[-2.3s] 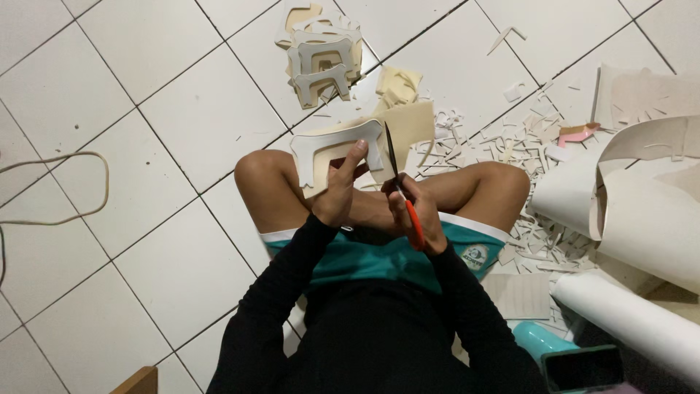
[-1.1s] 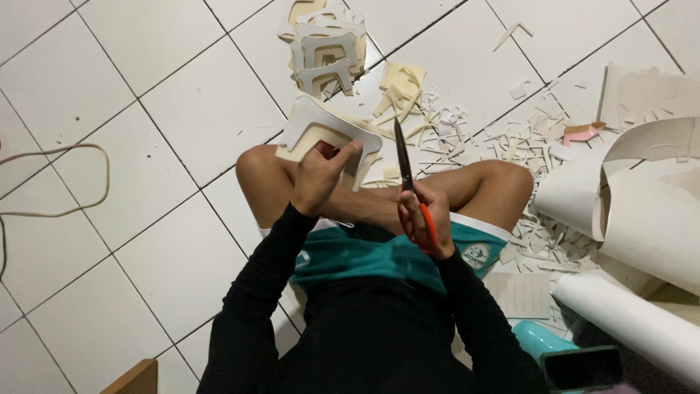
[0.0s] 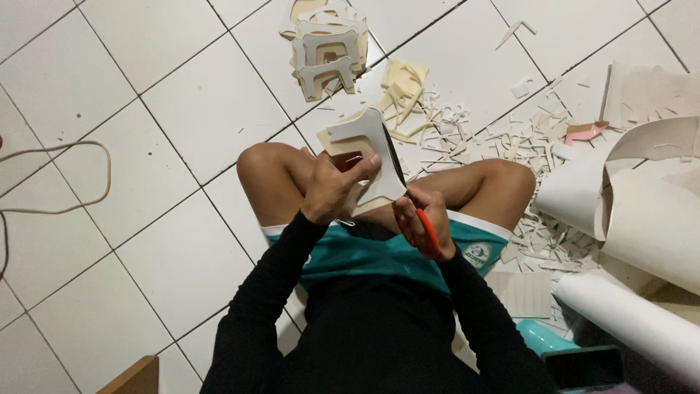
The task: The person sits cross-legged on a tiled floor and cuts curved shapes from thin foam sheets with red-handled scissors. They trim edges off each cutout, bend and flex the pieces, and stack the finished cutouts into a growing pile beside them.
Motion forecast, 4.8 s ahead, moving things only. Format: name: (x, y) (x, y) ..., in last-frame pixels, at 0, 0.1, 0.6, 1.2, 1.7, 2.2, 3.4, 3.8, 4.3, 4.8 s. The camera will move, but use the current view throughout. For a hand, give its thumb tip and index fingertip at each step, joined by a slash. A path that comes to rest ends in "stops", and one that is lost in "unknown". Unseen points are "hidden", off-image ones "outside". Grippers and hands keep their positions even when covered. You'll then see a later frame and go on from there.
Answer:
red-handled scissors: (409, 197) (406, 197) (397, 197) (385, 189) (392, 177) (409, 179) (415, 173) (421, 177) (421, 151) (436, 118)
U-shaped foam cutout: (374, 148) (372, 153) (377, 182) (327, 178) outside (297, 23) stops
bunch of yellow foam offcuts: (404, 88) (404, 88) (404, 88) (404, 88) (404, 88) (404, 88) (404, 88) (475, 117) stops
left hand: (374, 160)/(375, 149) (363, 149)/(367, 130) (364, 158)/(368, 138) (320, 155)/(328, 133) outside (334, 123)/(312, 91) (372, 185)/(386, 127) (467, 154)/(475, 124) (327, 119)/(326, 107) (275, 42)/(272, 30)
right hand: (402, 195)/(397, 213) (397, 201)/(394, 217) (398, 200)/(387, 210) (389, 193)/(384, 213) (400, 182)/(382, 196) (410, 177)/(401, 191) (415, 177)/(397, 187) (419, 180)/(400, 186) (414, 149)/(408, 160) (416, 120)/(450, 108)

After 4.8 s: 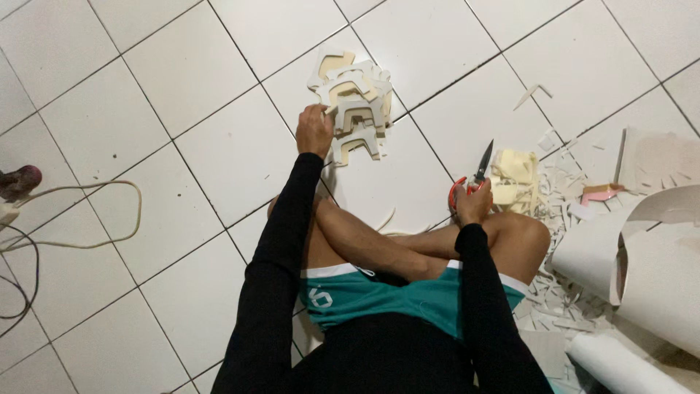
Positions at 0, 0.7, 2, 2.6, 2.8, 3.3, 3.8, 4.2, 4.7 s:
U-shaped foam cutout: (345, 82) (386, 132) (407, 202) (409, 227) (412, 228) (428, 200) (441, 175) (432, 177) (470, 119)
left hand: (329, 112)/(327, 101) (393, 131)/(399, 107) (428, 210)/(409, 173) (419, 193)/(418, 203) (428, 195)/(423, 203) (431, 190)/(430, 171) (432, 200)/(427, 191) (426, 196)/(422, 197) (368, 109)/(372, 99)
right hand: (455, 181)/(489, 171) (410, 180)/(427, 154) (435, 202)/(433, 186) (437, 215)/(421, 198) (440, 216)/(426, 203) (431, 201)/(433, 187) (439, 187)/(441, 184) (429, 189)/(431, 184) (451, 127)/(462, 124)

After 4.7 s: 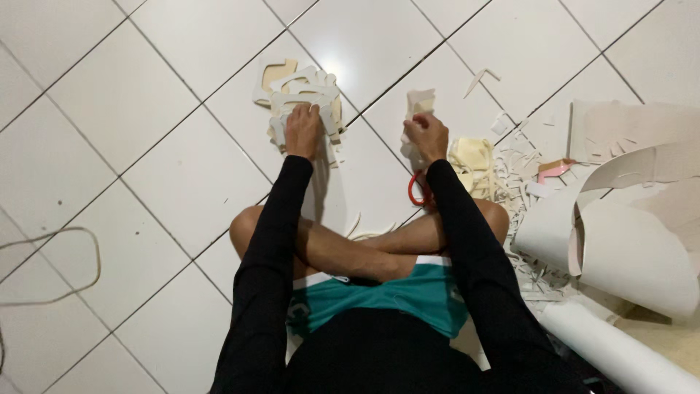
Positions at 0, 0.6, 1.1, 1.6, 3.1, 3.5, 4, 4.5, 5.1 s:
U-shaped foam cutout: (306, 107) (347, 145) (382, 239) (387, 211) (393, 222) (402, 193) (415, 196) (440, 160) (413, 110)
left hand: (316, 113)/(317, 102) (349, 151)/(347, 121) (371, 202)/(372, 190) (345, 192)/(359, 181) (377, 190)/(377, 176) (378, 201)/(377, 188) (398, 209)/(394, 194) (390, 199)/(383, 185) (336, 197)/(332, 188)
right hand: (401, 120)/(412, 115) (366, 179)/(377, 141) (385, 199)/(384, 192) (416, 206)/(410, 174) (383, 213)/(388, 197) (396, 201)/(394, 197) (405, 209)/(406, 204) (430, 175)/(431, 172) (414, 105)/(417, 109)

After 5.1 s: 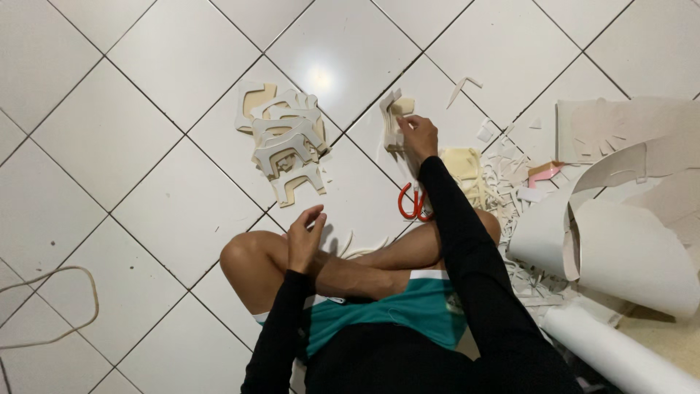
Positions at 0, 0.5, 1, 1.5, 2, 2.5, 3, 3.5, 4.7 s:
U-shaped foam cutout: (296, 176) (301, 171) (355, 234) (377, 237) (363, 233) (351, 243) (358, 231) (355, 238) (419, 116)
left hand: (324, 213)/(321, 204) (303, 162)/(306, 150) (344, 215)/(343, 199) (336, 223)/(349, 210) (365, 245)/(335, 214) (349, 214)/(353, 215) (347, 229)/(330, 204) (340, 212)/(346, 195) (356, 231)/(353, 218)
right hand: (397, 114)/(400, 117) (413, 157)/(414, 157) (352, 211)/(353, 198) (378, 198)/(360, 203) (377, 213)/(377, 191) (376, 221)/(364, 208) (371, 222)/(365, 207) (357, 246)/(355, 231) (412, 127)/(415, 128)

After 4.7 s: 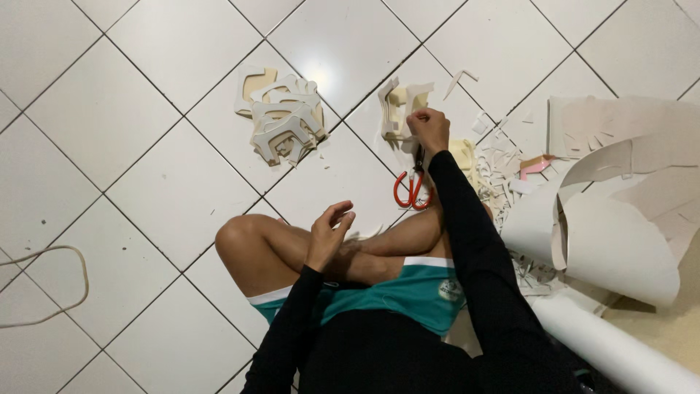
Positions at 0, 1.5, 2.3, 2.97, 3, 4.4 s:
U-shaped foam cutout: (416, 105) (394, 115) stops
U-shaped foam cutout: (279, 132) (360, 211) (369, 188) (352, 225) (353, 226) (377, 175)
left hand: (351, 215)/(348, 203) (344, 193)/(351, 185) (344, 215)/(318, 189) (355, 200)/(356, 198) (356, 201)/(358, 199) (362, 211)/(368, 204)
right hand: (409, 117)/(412, 117) (361, 180)/(356, 179) (393, 185)/(387, 168) (374, 209)/(361, 201) (374, 209)/(360, 203) (375, 194)/(375, 187)

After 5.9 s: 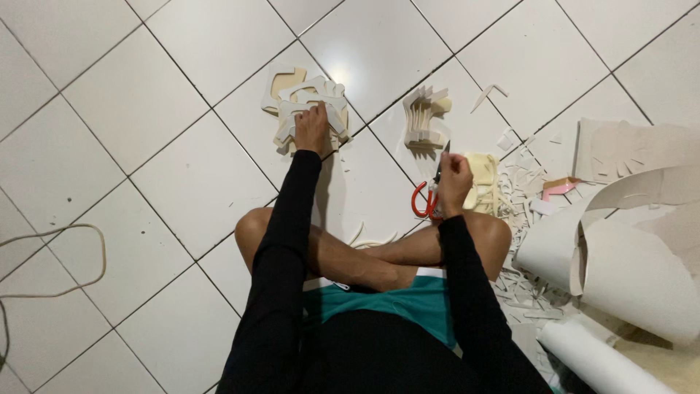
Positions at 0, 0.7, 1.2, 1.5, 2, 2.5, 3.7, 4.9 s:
U-shaped foam cutout: (312, 113) (366, 230) (392, 235) (391, 214) (384, 229) (384, 236) (412, 199) (413, 247)
left hand: (322, 109)/(321, 91) (361, 205)/(362, 189) (369, 226)/(383, 214) (349, 202)/(360, 189) (402, 224)/(389, 198) (395, 201)/(393, 206) (390, 221)/(393, 214) (401, 243)/(401, 234)
right hand: (446, 150)/(446, 156) (373, 209)/(373, 195) (386, 201)/(384, 204) (420, 187)/(387, 189) (405, 206)/(405, 191) (407, 216)/(390, 209) (408, 200)/(406, 196) (411, 239)/(408, 227)

